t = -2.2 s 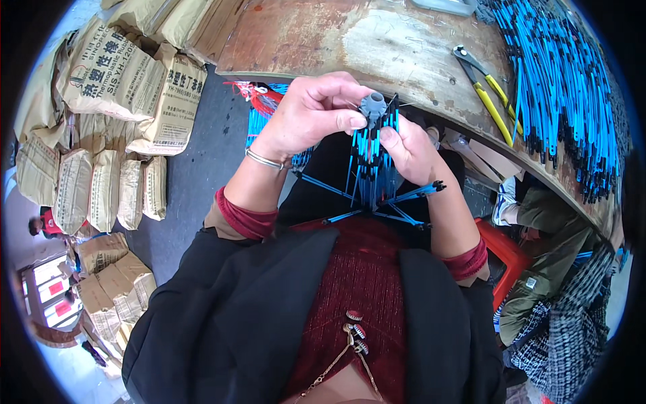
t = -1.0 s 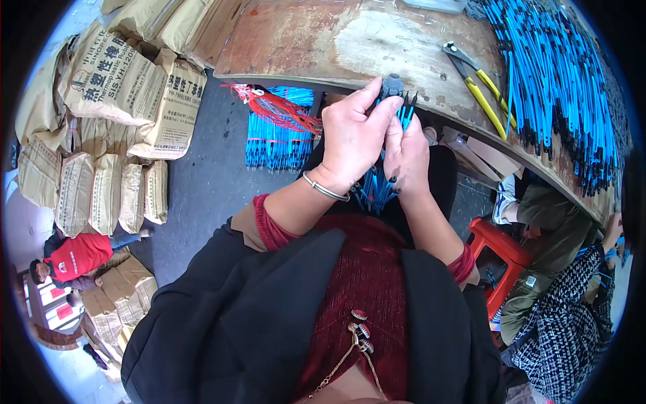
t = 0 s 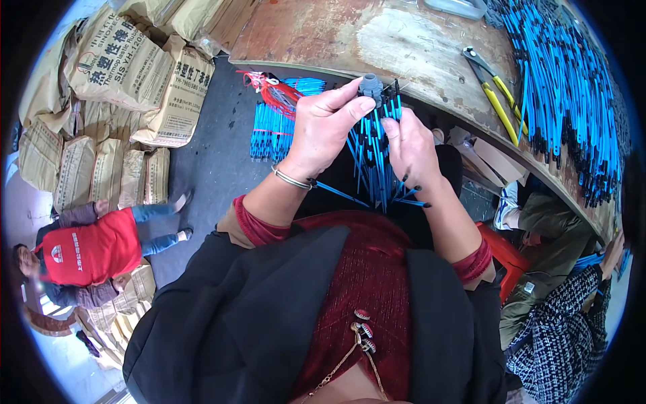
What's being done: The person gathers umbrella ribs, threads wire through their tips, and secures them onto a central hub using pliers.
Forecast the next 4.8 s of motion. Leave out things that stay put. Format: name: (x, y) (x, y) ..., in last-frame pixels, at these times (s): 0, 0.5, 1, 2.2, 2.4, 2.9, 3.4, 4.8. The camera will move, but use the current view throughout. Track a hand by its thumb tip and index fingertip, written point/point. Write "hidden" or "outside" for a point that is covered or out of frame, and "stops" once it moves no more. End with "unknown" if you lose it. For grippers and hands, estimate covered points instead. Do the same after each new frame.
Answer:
blue umbrella rib bundle with grey hub: (373, 146) (365, 149) (365, 151) (361, 159) (362, 165) (368, 172) (368, 171) (377, 164)
left hand: (368, 103)/(362, 79) (362, 104)/(364, 90) (360, 106)/(365, 86) (362, 110)/(358, 100) (368, 119)/(363, 101) (371, 141)/(379, 114) (370, 144)/(379, 113) (389, 127)/(387, 116)
right hand: (385, 119)/(388, 111) (369, 124)/(374, 122) (370, 122)/(375, 126) (363, 140)/(370, 127) (374, 146)/(378, 129) (383, 148)/(384, 145) (380, 148)/(380, 144) (389, 149)/(391, 141)

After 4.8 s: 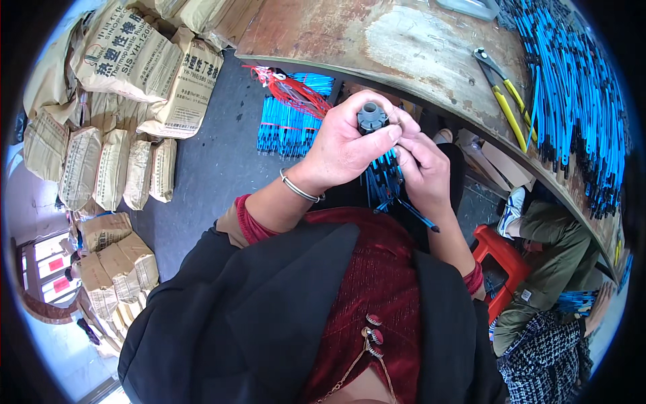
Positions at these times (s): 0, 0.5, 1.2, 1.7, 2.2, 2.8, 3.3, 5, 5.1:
blue umbrella rib bundle with grey hub: (382, 165) (384, 169) (388, 152) (388, 161) (393, 169) (396, 176) (398, 178) (398, 185) (394, 183)
yellow-handled pliers: (503, 92) (503, 92) (503, 92) (514, 80) (475, 162) (484, 157) (486, 162) (463, 216) (479, 187)
left hand: (395, 128)/(393, 116) (402, 138)/(403, 126) (412, 117)/(407, 110) (420, 131)/(421, 121) (437, 154)/(427, 123) (444, 164)/(433, 129) (450, 161)/(435, 133) (436, 196)/(447, 164) (442, 179)/(447, 148)
right hand: (395, 149)/(397, 141) (404, 159)/(407, 159) (480, 115)/(486, 107) (508, 87)/(522, 72) (474, 172)/(496, 131) (502, 172)/(493, 143) (494, 172)/(491, 151) (475, 280)/(439, 256) (468, 226)/(482, 178)

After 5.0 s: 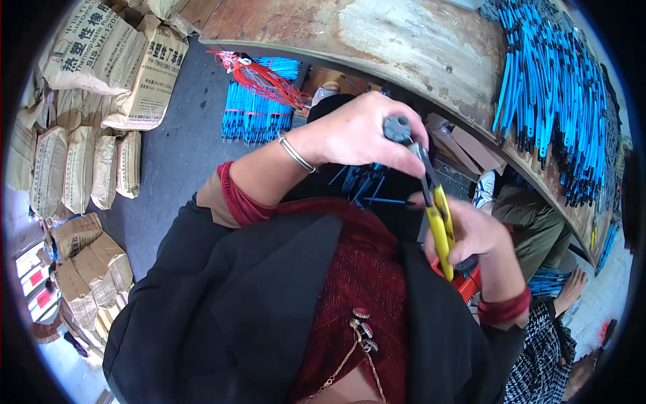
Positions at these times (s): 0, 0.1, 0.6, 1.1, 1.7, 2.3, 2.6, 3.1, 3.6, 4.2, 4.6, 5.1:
blue umbrella rib bundle with grey hub: (367, 174) (363, 171) (366, 171) (365, 171) (365, 178) (363, 179) (363, 169) (361, 164) (361, 163) (359, 155) (359, 164) (364, 181)
yellow-handled pliers: (435, 202) (450, 171) (452, 173) (443, 181) (453, 188) (457, 192) (455, 176) (443, 169) (439, 170) (454, 167) (445, 153) (432, 204)
left hand: (408, 184)/(418, 151) (413, 166)/(418, 134) (409, 173)/(420, 143) (418, 162)/(417, 137) (423, 172)/(418, 146) (424, 174)/(414, 150) (420, 156)/(409, 134) (414, 147)/(406, 127) (412, 146)/(408, 121) (390, 147)/(396, 116) (396, 154)/(395, 131) (395, 197)/(415, 163)
right hand: (452, 266)/(414, 243) (440, 211)/(454, 164) (448, 218)/(455, 168) (445, 236)/(438, 180) (459, 212)/(454, 176) (463, 212)/(452, 196) (463, 198)/(455, 184) (453, 195)/(448, 178) (444, 196)/(438, 182) (444, 171)/(473, 140) (455, 163)/(443, 139) (433, 236)/(423, 205)

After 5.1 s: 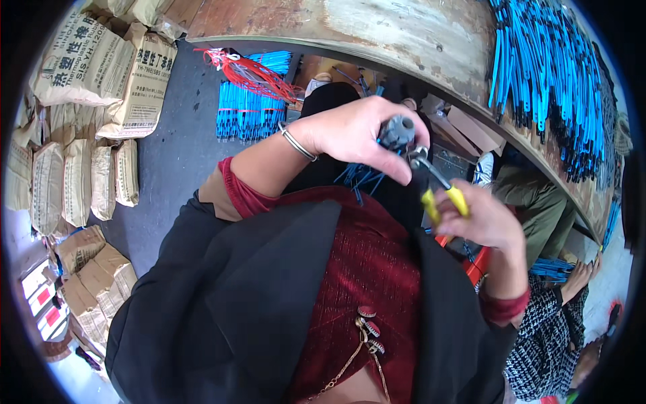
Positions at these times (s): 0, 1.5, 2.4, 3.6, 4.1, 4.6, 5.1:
blue umbrella rib bundle with grey hub: (367, 168) (371, 173) (363, 158) (396, 124) (315, 127) (362, 161) (418, 180)
yellow-handled pliers: (437, 190) (433, 185) (418, 180) (437, 45) stops
left hand: (400, 183)/(418, 148) (413, 178)/(412, 150) (392, 157)/(397, 131) (418, 146)/(404, 101) (327, 112)/(326, 91) (253, 81)/(294, 77) (346, 153)/(364, 178)
right hand: (439, 223)/(427, 192) (446, 219)/(448, 170) (425, 207)/(419, 180) (449, 76)/(456, 59) (470, 219)/(596, 167) (369, 235)/(437, 153) (418, 195)/(445, 169)

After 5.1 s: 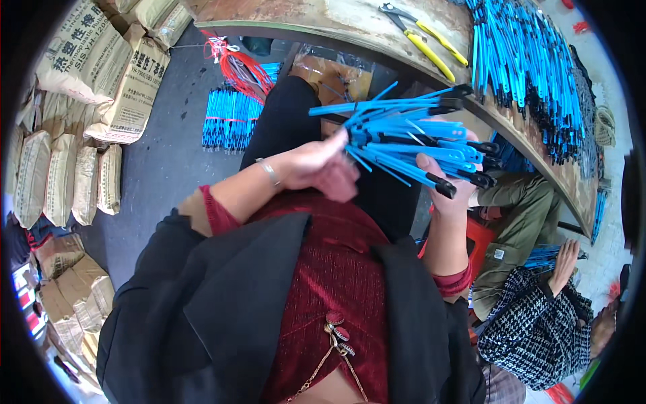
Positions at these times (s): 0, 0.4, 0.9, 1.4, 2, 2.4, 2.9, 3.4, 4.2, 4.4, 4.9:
blue umbrella rib bundle with grey hub: (414, 141) (400, 160) (407, 149) (397, 138) (410, 140) (408, 139) (409, 139) (406, 137) (388, 157) (398, 157) (404, 145)
left hand: (339, 130)/(356, 158) (357, 147)/(367, 127) (373, 147)/(374, 138) (361, 116)/(353, 109) (389, 127)/(382, 125) (392, 130)/(387, 125) (393, 130)/(386, 127) (384, 150)/(387, 139) (380, 107)/(382, 97) (390, 124)/(386, 120) (394, 122)/(378, 125)
right hand: (415, 156)/(438, 129) (401, 170)/(417, 141) (407, 153)/(428, 123) (431, 139)/(445, 110) (421, 123)/(443, 112) (419, 121)/(438, 112) (420, 123)/(440, 114) (412, 124)/(426, 104) (425, 180)/(430, 138) (416, 154)/(428, 115) (400, 128)/(425, 105)

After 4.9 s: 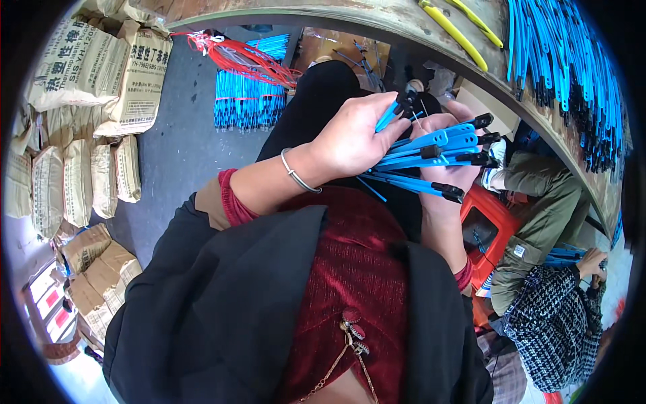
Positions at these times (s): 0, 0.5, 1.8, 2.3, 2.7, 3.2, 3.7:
blue umbrella rib bundle with grey hub: (419, 154) (419, 154) (413, 149) (391, 144) (349, 162) (368, 155) (369, 143)
left hand: (408, 122)/(388, 129) (406, 130)/(397, 125) (411, 138)/(404, 122) (376, 165)/(380, 137) (344, 168)/(357, 148) (355, 166)/(377, 135) (363, 141)/(372, 120)
right hand: (414, 133)/(447, 102) (410, 135)/(446, 108) (421, 129)/(454, 105) (431, 178)/(449, 100) (370, 192)/(367, 141) (364, 152)/(361, 141) (356, 172)/(384, 129)

